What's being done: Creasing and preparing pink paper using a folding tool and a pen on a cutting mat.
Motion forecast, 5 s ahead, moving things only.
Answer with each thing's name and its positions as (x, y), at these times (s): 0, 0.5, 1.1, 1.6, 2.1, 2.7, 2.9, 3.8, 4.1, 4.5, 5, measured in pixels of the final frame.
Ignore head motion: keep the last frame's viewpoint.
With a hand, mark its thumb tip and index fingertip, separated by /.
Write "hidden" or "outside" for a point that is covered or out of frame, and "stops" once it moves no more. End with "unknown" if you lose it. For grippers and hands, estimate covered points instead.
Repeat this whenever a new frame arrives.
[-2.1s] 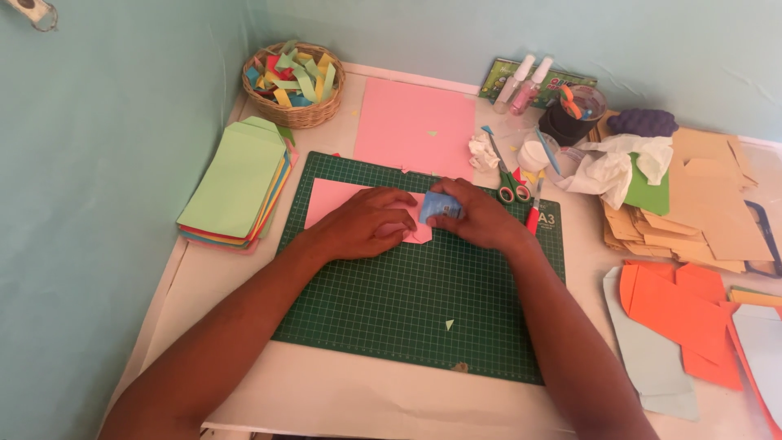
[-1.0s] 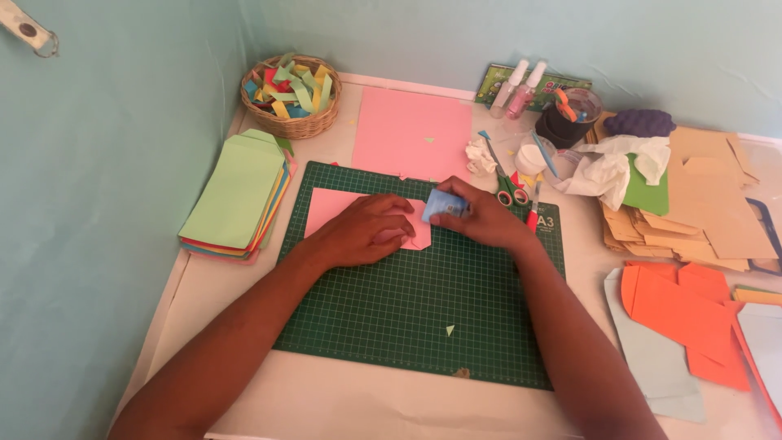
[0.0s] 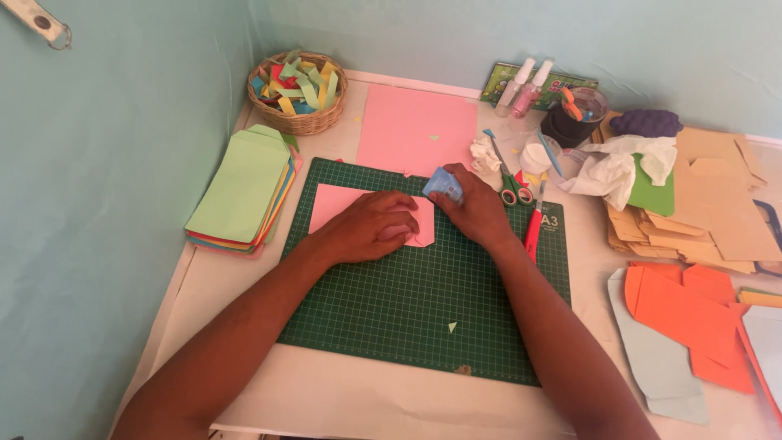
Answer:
blue plastic card: (445, 187) (447, 189) (446, 189) (446, 189) (446, 190) (449, 191) (455, 191) (445, 227) (445, 222) (447, 196) (452, 182)
right hand: (431, 195)/(442, 170) (432, 199)/(445, 174) (433, 200)/(446, 176) (432, 200)/(448, 176) (432, 201)/(450, 181) (433, 205)/(451, 188) (443, 204)/(457, 188) (434, 244)/(433, 221) (436, 237)/(435, 215) (434, 211)/(442, 186) (439, 190)/(452, 173)

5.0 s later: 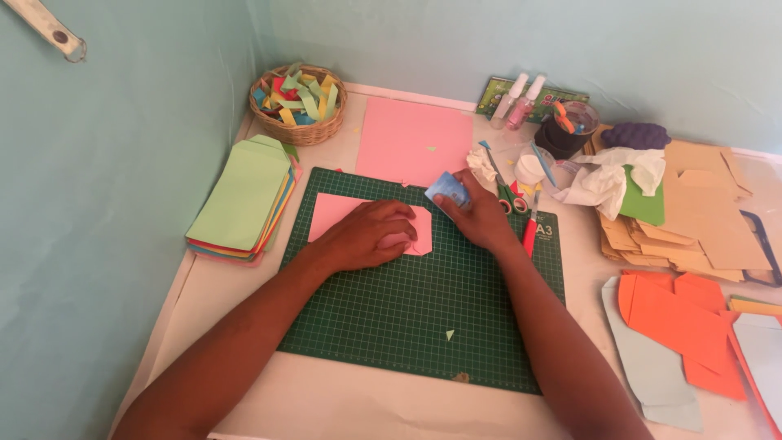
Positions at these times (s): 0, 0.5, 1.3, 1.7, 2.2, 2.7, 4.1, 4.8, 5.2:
blue plastic card: (448, 192) (445, 217) (441, 197) (449, 198) (443, 236) (443, 236) (448, 205) (445, 236) (442, 233)
right hand: (436, 200)/(449, 184) (433, 229)/(437, 207) (429, 207)/(438, 189) (438, 208)/(448, 194) (433, 249)/(434, 234) (430, 248)/(430, 232) (436, 212)/(443, 197) (436, 252)/(432, 233) (434, 245)/(430, 227)

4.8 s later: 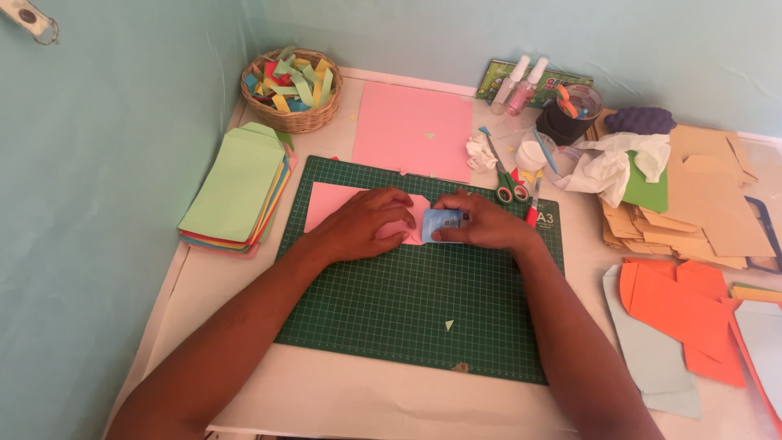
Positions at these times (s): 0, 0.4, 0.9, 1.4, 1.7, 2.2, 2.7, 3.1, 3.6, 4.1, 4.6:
blue plastic card: (445, 225) (441, 222) (442, 192) (445, 191) (443, 193) (444, 193) (444, 191) (444, 192) (453, 190) (446, 226) (445, 230)
right hand: (435, 241)/(431, 222) (434, 234)/(430, 216) (433, 202)/(439, 181) (433, 201)/(442, 183) (431, 205)/(438, 186) (434, 204)/(441, 188) (434, 203)/(444, 187) (434, 204)/(442, 189) (442, 192)/(452, 185) (437, 236)/(440, 221) (433, 240)/(431, 224)

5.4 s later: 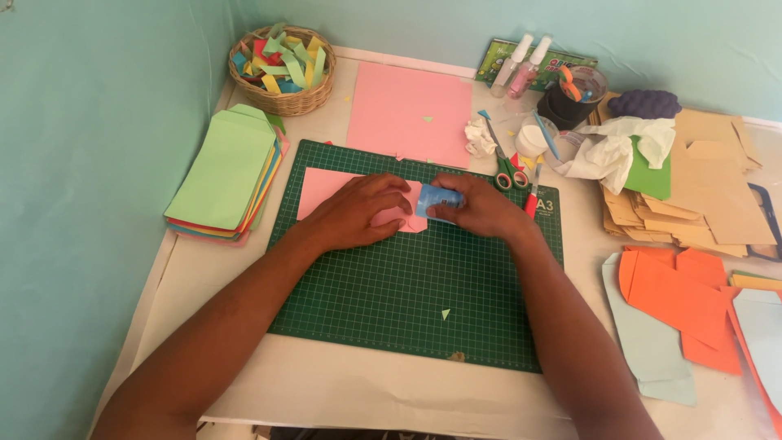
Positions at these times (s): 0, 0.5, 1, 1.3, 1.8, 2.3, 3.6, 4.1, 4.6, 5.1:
blue plastic card: (440, 202) (438, 188) (438, 177) (450, 152) (439, 144) stops
red craft knife: (532, 204) (532, 204) (532, 204) (532, 204) (532, 204) (526, 219) (436, 221) (437, 222) (438, 224) (443, 227)
left hand: (401, 226)/(406, 213) (401, 226)/(406, 213) (400, 225)/(406, 213) (401, 226)/(406, 212) (395, 223)/(402, 216) (388, 219)/(393, 199) (373, 199)/(399, 199) (380, 215)/(402, 203) stops
right hand: (429, 214)/(432, 201) (429, 198)/(431, 179) (433, 184)/(433, 169) (452, 152)/(452, 137) (441, 161)/(452, 139) (508, 212)/(532, 219) (436, 230)/(440, 220) (439, 231)/(439, 223) (441, 230)/(441, 226) (447, 232)/(449, 229)

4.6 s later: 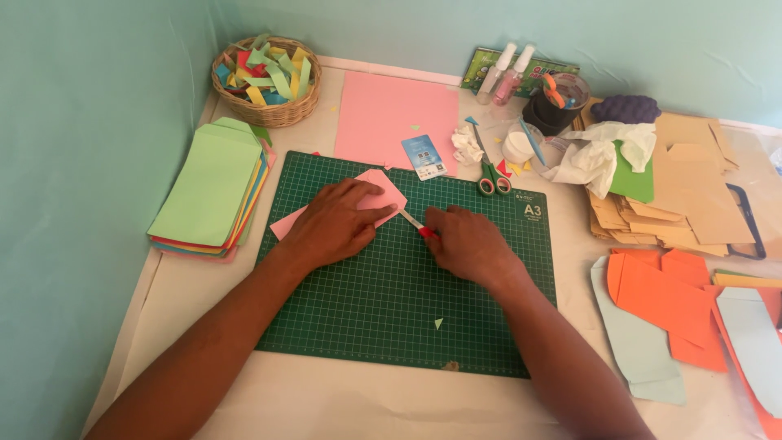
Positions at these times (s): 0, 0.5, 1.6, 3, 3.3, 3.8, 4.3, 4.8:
red craft knife: (428, 233) (433, 237) (435, 247) (435, 243) (439, 247) (436, 243) (435, 239) (432, 234)
left hand: (370, 226)/(390, 214) (370, 226)/(390, 214) (374, 232)/(398, 227) stops
right hand: (431, 240)/(431, 235) (437, 241)/(439, 238) (441, 255)/(443, 250) (439, 248)/(444, 244) (444, 253)/(453, 251) (441, 248)/(450, 247) (438, 243)/(445, 241) (435, 239)/(441, 238)

